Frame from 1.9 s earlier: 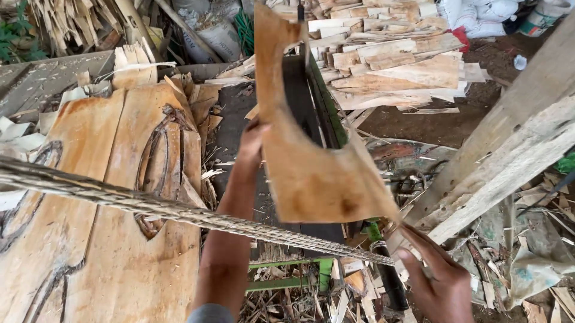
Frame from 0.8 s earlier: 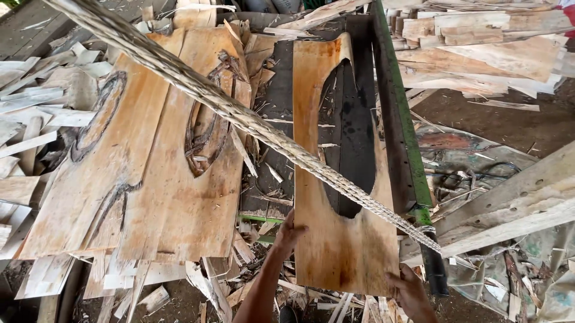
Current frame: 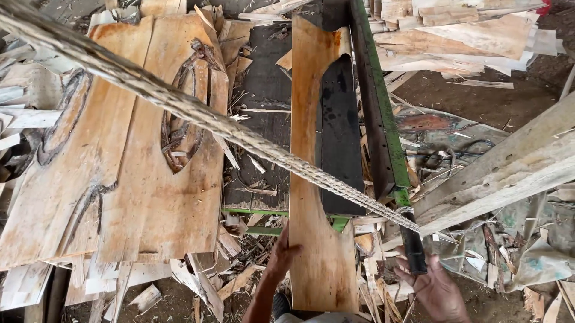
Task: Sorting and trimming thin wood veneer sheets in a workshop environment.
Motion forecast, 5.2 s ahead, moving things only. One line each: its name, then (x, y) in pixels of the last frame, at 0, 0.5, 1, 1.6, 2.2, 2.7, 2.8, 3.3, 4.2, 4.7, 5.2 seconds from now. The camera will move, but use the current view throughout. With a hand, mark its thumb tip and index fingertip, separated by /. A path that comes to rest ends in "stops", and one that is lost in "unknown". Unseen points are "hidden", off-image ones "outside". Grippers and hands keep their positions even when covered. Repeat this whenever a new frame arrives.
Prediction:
veneer sheet with a large oval cutout: (305, 179) (309, 185) (319, 165) (326, 165) (328, 157) (329, 155) (329, 154) (321, 144) (326, 145) (334, 149) (323, 146)
green cutter blade arm with black handle: (382, 121) (387, 117) (371, 122) (383, 121) (387, 114) (378, 117) (378, 118) (362, 116) (368, 114) (372, 116) (362, 118)
left hand: (303, 249)/(290, 218) (303, 274)/(293, 240) (318, 257)/(308, 227) (322, 240)/(309, 213) (327, 231)/(311, 206) (331, 230)/(317, 208) (330, 230)/(317, 206) (321, 219)/(309, 197) (325, 205)/(314, 187) (329, 203)/(319, 186) (327, 205)/(316, 190)
right hand: (429, 255)/(412, 243) (409, 246)/(412, 240) (387, 245)/(394, 239) (393, 248)/(401, 240) (405, 242)/(411, 239) (402, 242)/(407, 241) (400, 242)/(405, 242) (405, 239)/(409, 237) (416, 246)/(418, 240) (419, 251)/(421, 242) (413, 248)/(416, 239)

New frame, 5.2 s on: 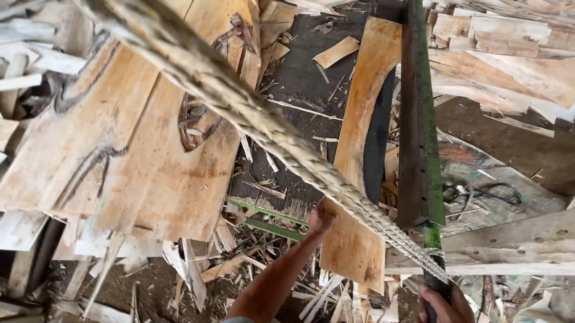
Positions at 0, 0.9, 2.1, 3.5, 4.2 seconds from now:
veneer sheet with a large oval cutout: (351, 151) (337, 146) (358, 144) (352, 133) (354, 131)
green cutter blade arm with black handle: (421, 144) (404, 137) (432, 144) (405, 141) (406, 135)
left hand: (338, 213)/(330, 194) (327, 244)/(320, 236) (319, 240)/(313, 236) (321, 205)/(325, 203) (318, 202)/(316, 194)
right hand: (425, 291)/(429, 281) (422, 266)/(428, 245) (415, 276)/(426, 258) (388, 271)/(398, 257) (388, 265)/(400, 252)

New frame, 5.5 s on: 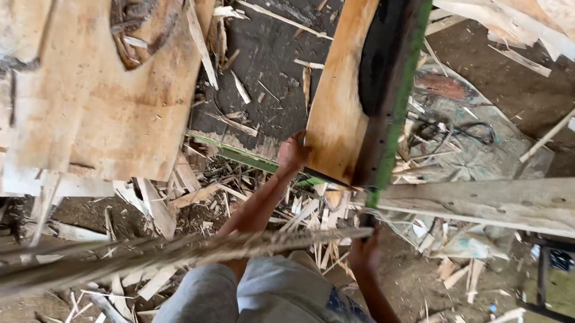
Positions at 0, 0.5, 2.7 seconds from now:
veneer sheet with a large oval cutout: (343, 76) (338, 60) (136, 120)
green cutter blade arm with black handle: (395, 94) (406, 80) hidden
left hand: (312, 148)/(304, 130) (306, 150)/(299, 135) (109, 159)/(107, 143)
right hand: (354, 230)/(369, 218) (367, 234)/(377, 222) (309, 185)/(304, 175)

